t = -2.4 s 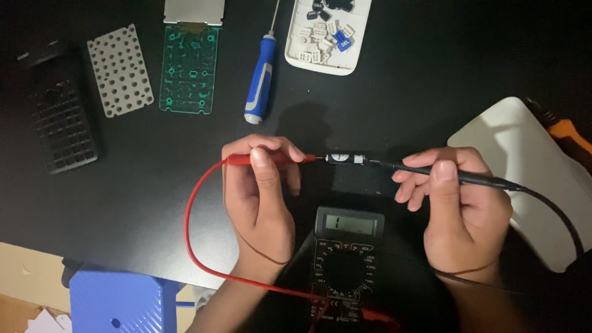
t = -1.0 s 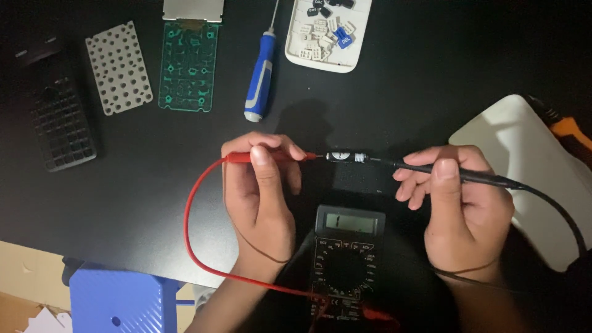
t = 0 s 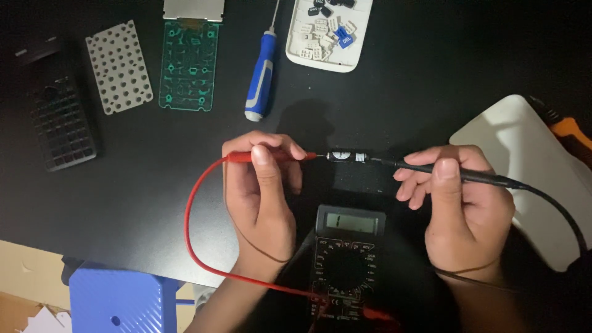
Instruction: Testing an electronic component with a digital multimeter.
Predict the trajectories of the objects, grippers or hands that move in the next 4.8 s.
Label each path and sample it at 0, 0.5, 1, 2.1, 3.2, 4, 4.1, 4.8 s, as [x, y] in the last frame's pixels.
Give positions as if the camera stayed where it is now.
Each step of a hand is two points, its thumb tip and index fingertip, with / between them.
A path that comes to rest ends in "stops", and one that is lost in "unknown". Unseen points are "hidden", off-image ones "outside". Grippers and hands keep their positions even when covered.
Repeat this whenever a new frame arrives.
red multimeter probe: [270, 156] [261, 155] [250, 326] [216, 257] [278, 140] stops
black multimeter probe: [450, 172] [470, 166] [395, 262] [490, 192] [457, 155] stops
black digital multimeter: [347, 265] [347, 265] [333, 262] [354, 250] stops
left hand: [259, 151]/[277, 146] [248, 151]/[266, 147] [207, 323]/[246, 327] [188, 265]/[204, 254] [263, 138]/[277, 133] [263, 135]/[280, 131] [264, 135]/[280, 130] [262, 141]/[278, 134]
right hand: [445, 158]/[413, 163] [464, 149]/[430, 157] [350, 276]/[359, 275] [470, 211]/[442, 182] [457, 137]/[420, 146] [453, 135]/[418, 143] [453, 135]/[418, 143] [454, 139]/[418, 146]

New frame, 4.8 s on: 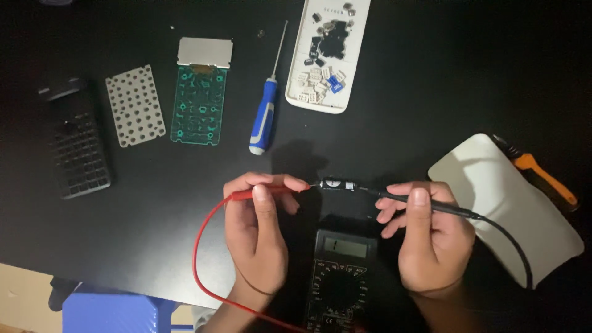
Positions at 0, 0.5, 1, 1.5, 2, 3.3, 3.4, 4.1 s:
red multimeter probe: [271, 191] [268, 200] [264, 211] stops
left hand: [257, 192]/[271, 186] [255, 201]/[270, 193] [251, 211]/[268, 201] [248, 206]/[265, 198] [249, 204]/[266, 196] [253, 206]/[270, 196] stops
right hand: [421, 191]/[393, 193] [418, 197]/[390, 196] [421, 204]/[392, 201] [423, 202]/[391, 202] [422, 200]/[389, 203] stops

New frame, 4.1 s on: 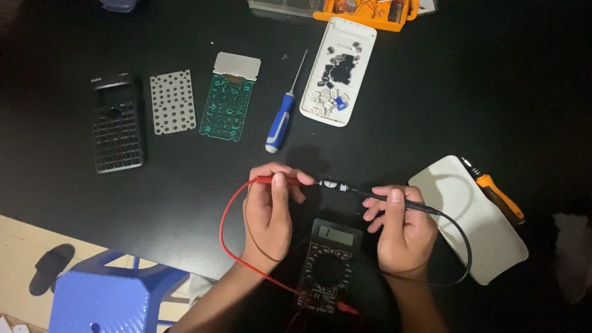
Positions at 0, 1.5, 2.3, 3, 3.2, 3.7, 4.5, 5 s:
red multimeter probe: [284, 180] [283, 182] [285, 182] [278, 259] [280, 253] [283, 257] stops
black multimeter probe: [398, 202] [397, 202] [400, 203] [374, 265] [372, 267] [377, 283] [358, 286] [361, 285]
black digital multimeter: [328, 267] [328, 267] [328, 267] [329, 274] [329, 275] stops
left hand: [278, 177]/[290, 174] [274, 176]/[285, 175] [275, 176]/[286, 175] [257, 252]/[271, 250] [260, 251]/[275, 248] [263, 254]/[278, 250] [266, 260]/[280, 257] [264, 260]/[280, 258]
right hand: [398, 192]/[376, 193] [400, 190]/[376, 195] [405, 191]/[382, 195] [337, 282]/[346, 286] [339, 284]/[350, 294] [337, 285]/[366, 313] [350, 293]/[370, 311] [348, 289]/[328, 292]

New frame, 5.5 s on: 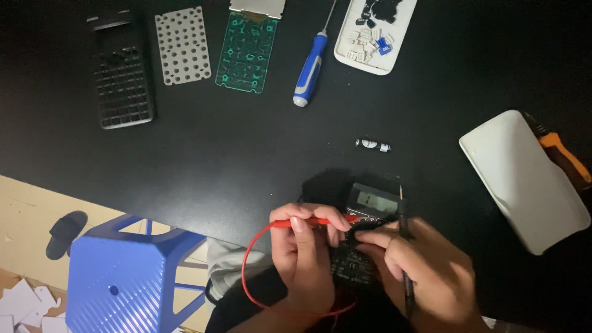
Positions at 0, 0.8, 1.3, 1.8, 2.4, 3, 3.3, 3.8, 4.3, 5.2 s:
red multimeter probe: [314, 221] [316, 130] [322, 125] [323, 124] [324, 123] [325, 118] [322, 115] [319, 120] [319, 120] [313, 139]
black multimeter probe: [405, 245] [461, 159] [449, 157] [448, 157] [451, 157] [444, 151] [455, 141] [437, 150] [411, 155] [454, 168]
small black-and-white battery: [374, 145] [374, 145] [374, 145] [374, 145] [379, 130] [388, 108] [388, 108] [382, 129] [376, 151] [376, 151]
black digital multimeter: [363, 237] [370, 222] stops
left hand: [294, 221]/[310, 220] [303, 123]/[314, 122] [312, 119]/[321, 118] [315, 120]/[324, 118] [316, 117]/[325, 118] [317, 117]/[326, 114] [311, 114]/[322, 112] [308, 118]/[319, 116] [305, 116]/[315, 114] [304, 132]/[314, 129]
right hand: [373, 250]/[366, 246] [457, 155]/[447, 149] [451, 148]/[429, 150] [449, 149]/[429, 150] [451, 149]/[432, 150] [443, 148]/[428, 143] [446, 139]/[434, 126] [429, 149]/[414, 135] [378, 151]/[389, 157] [458, 166]/[435, 150]

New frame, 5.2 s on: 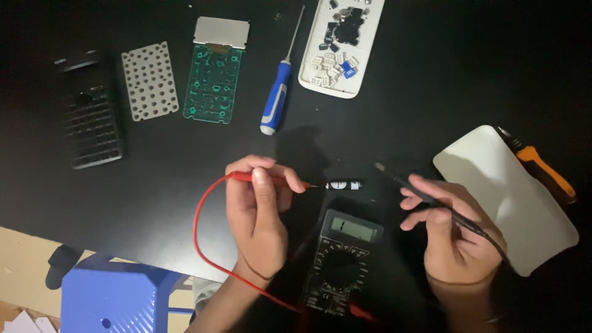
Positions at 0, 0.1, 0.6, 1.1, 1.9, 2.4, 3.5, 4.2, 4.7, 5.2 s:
red multimeter probe: [270, 179] [272, 178] [276, 181] [279, 181] stops
left hand: [258, 173]/[272, 167] [259, 173]/[272, 167] [263, 176]/[274, 170] [267, 175]/[280, 171] [270, 174]/[283, 171] stops
right hand: [434, 203]/[415, 178] [439, 203]/[418, 190] [435, 198]/[423, 193] stops

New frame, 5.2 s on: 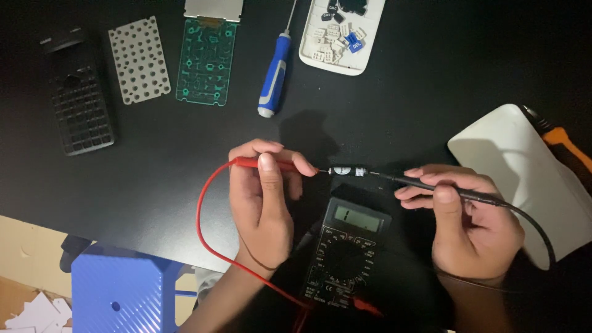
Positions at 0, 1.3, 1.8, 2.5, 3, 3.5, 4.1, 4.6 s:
red multimeter probe: [277, 166] [246, 210] [253, 247] [260, 255] [255, 233] [262, 174] [269, 170] [270, 169]
black multimeter probe: [440, 190] [458, 195] [374, 277] [377, 270] [423, 277] [442, 184] [434, 185] [432, 187]
black digital multimeter: [347, 256] [347, 256] [330, 262] [337, 254] stops
left hand: [264, 159]/[279, 155] [224, 208]/[239, 197] [229, 252]/[240, 240] [236, 258]/[250, 249] [229, 230]/[241, 218] [246, 172]/[256, 161] [254, 169]/[263, 158] [258, 167]/[265, 157]
right hand: [442, 182]/[429, 178] [428, 190]/[423, 176] [333, 274]/[343, 274] [365, 298]/[356, 281] [400, 261]/[403, 247] [439, 171]/[427, 173] [425, 178]/[422, 175] [423, 179]/[421, 176]

